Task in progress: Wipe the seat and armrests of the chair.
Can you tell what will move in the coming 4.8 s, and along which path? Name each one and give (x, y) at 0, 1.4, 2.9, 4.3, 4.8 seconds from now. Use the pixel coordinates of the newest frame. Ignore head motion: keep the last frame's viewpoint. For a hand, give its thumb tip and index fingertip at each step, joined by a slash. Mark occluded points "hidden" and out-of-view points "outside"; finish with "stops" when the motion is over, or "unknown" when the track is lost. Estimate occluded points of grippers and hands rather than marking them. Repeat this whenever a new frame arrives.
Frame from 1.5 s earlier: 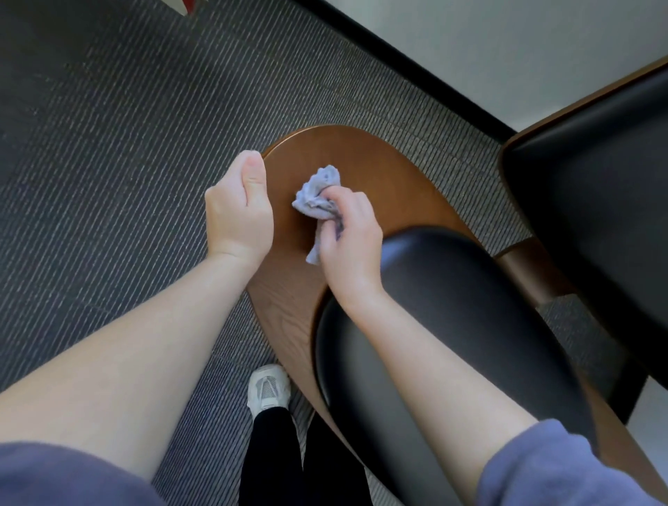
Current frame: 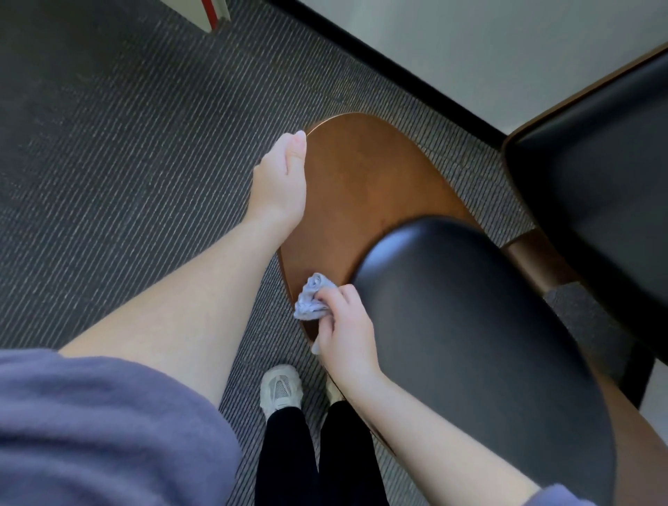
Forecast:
light blue cleaning cloth: (312, 298) (469, 182) (365, 125) (320, 171) (421, 146)
left hand: (294, 134)/(296, 170) (296, 138)/(300, 165) (293, 140)/(301, 164) (300, 139)/(333, 159) (300, 141)/(336, 150)
right hand: (331, 315)/(314, 303) (484, 197)/(475, 186) (374, 161)/(365, 131) (334, 226)/(321, 183) (412, 182)/(421, 147)

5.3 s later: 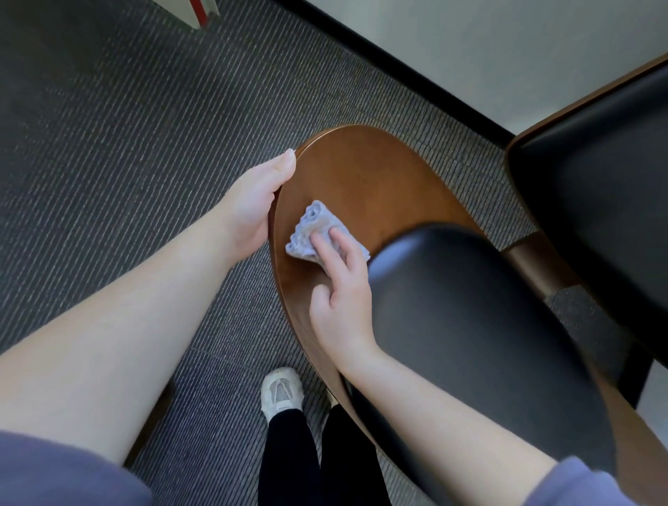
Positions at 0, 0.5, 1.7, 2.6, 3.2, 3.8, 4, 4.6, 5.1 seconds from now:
light blue cleaning cloth: (313, 230) (299, 245) (450, 177) (300, 355) (309, 390) (394, 486) outside outside outside
left hand: (295, 154)/(332, 168) (284, 172)/(313, 186) (275, 179)/(289, 189) (270, 268)/(291, 280) (288, 325)/(293, 311) (339, 424)/(325, 381) (368, 455)/(348, 410) (461, 496)/(462, 448) (509, 501)/(517, 452)
right hand: (331, 290)/(316, 238) (322, 299)/(303, 254) (443, 197)/(446, 181) (329, 398)/(305, 363) (347, 423)/(331, 410) outside/(406, 497) outside outside outside

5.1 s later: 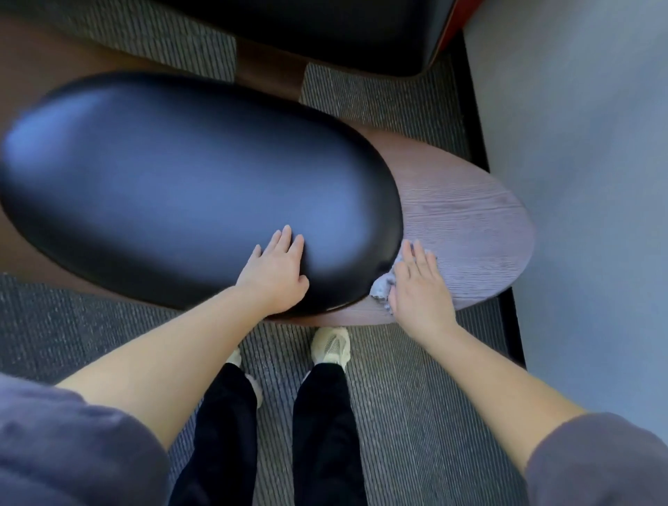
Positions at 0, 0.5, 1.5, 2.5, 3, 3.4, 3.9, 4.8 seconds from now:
light blue cleaning cloth: (385, 286) (404, 195) (337, 113) (416, 200) (392, 282) (374, 306) (442, 216) (393, 136)
left hand: (300, 270)/(298, 230) (343, 216)/(316, 182) (356, 192)/(317, 152) (339, 258)/(312, 214) (322, 284)/(303, 235) (320, 288)/(302, 239) (353, 276)/(322, 228) (375, 256)/(325, 193)
right hand: (399, 295)/(406, 273) (420, 200)/(404, 192) (332, 111)/(334, 115) (440, 219)/(401, 200) (404, 312)/(376, 279) (396, 337)/(356, 308) (451, 244)/(426, 217) (401, 150)/(385, 145)

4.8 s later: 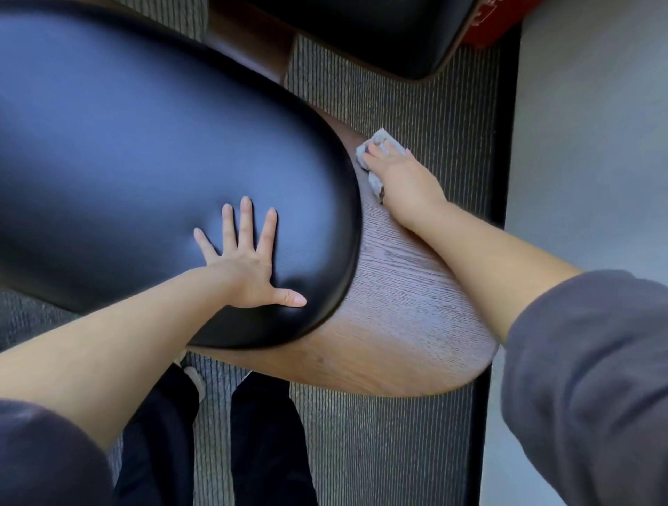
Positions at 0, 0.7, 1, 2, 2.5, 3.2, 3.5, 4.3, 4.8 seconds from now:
light blue cleaning cloth: (376, 151) (405, 249) (370, 310) (459, 305) (409, 191) (369, 287) (339, 183) outside outside
left hand: (309, 300)/(268, 208) (281, 313)/(254, 236) (274, 321)/(252, 246) (270, 341)/(254, 267) (311, 307)/(259, 233) (221, 304)/(219, 247) (164, 211)/(166, 160) outside outside
right hand: (381, 172)/(365, 160) (413, 281)/(387, 247) (378, 348)/(350, 301) (469, 352)/(452, 309) (422, 211)/(410, 208) (385, 308)/(368, 270) (331, 176)/(331, 197) (48, 8)/outside outside

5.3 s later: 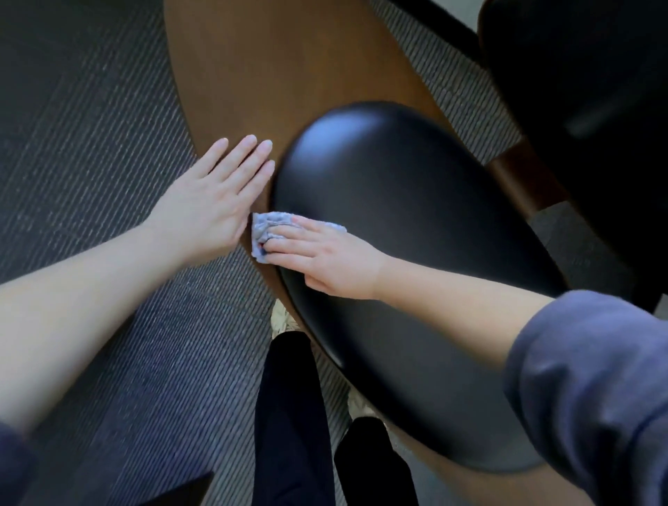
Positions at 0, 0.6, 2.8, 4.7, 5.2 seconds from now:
light blue cleaning cloth: (270, 228) (301, 189) (323, 146) (391, 156) (310, 259)
left hand: (253, 199)/(267, 153) (282, 262)/(269, 149) (291, 257)/(272, 145) (299, 282)/(296, 154) (292, 284)/(301, 156)
right hand: (307, 266)/(271, 257) (345, 223)/(303, 205) (346, 202)/(318, 155) (399, 216)/(374, 156) (330, 291)/(302, 275)

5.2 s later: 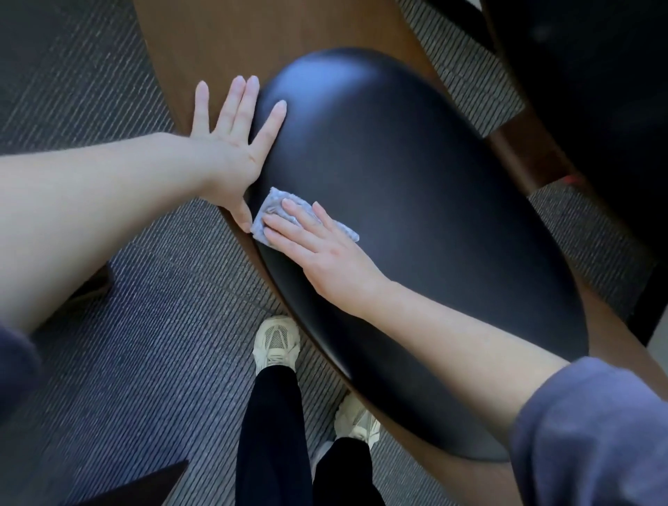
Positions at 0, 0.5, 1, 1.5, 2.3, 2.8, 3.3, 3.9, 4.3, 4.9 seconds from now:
light blue cleaning cloth: (282, 212) (319, 293) (464, 132) (478, 137) (304, 274) (359, 357) (444, 201) (484, 150) (521, 189) (441, 227)
left hand: (261, 238)/(271, 86) (280, 268)/(299, 137) (287, 279)/(302, 138) (286, 279)/(301, 137) (282, 278)/(316, 151) (313, 279)/(329, 191) (367, 298)/(370, 184) stops
right hand: (303, 248)/(274, 230) (348, 310)/(317, 305) (462, 177)/(458, 134) (482, 166)/(485, 131) (333, 301)/(296, 291) (383, 379)/(347, 380) (459, 245)/(442, 195) (497, 185)/(488, 140) (533, 211)/(523, 179) (463, 275)/(431, 227)

